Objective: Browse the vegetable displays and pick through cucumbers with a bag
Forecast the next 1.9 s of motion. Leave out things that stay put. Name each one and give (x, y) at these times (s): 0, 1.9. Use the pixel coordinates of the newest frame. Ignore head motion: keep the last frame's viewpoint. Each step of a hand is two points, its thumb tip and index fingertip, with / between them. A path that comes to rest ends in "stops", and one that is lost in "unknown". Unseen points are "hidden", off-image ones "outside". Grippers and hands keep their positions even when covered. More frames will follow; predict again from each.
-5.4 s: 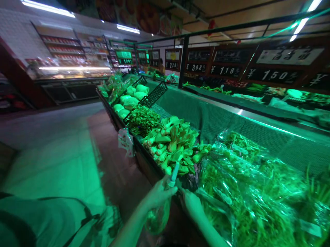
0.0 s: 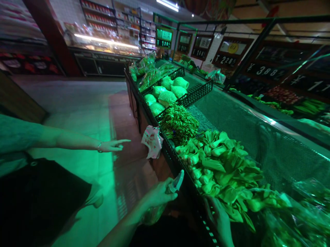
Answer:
clear plastic spray bottle: (160, 204) (122, 183)
left hand: (176, 197)/(174, 189) (126, 178)/(123, 171)
right hand: (206, 202)/(204, 197) (169, 149)/(170, 143)

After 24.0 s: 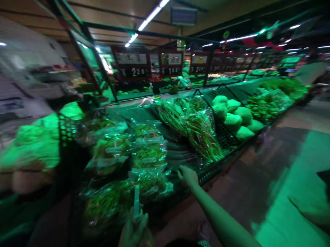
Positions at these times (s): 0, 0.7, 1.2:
clear plastic spray bottle: (138, 228) (120, 231) (103, 235)

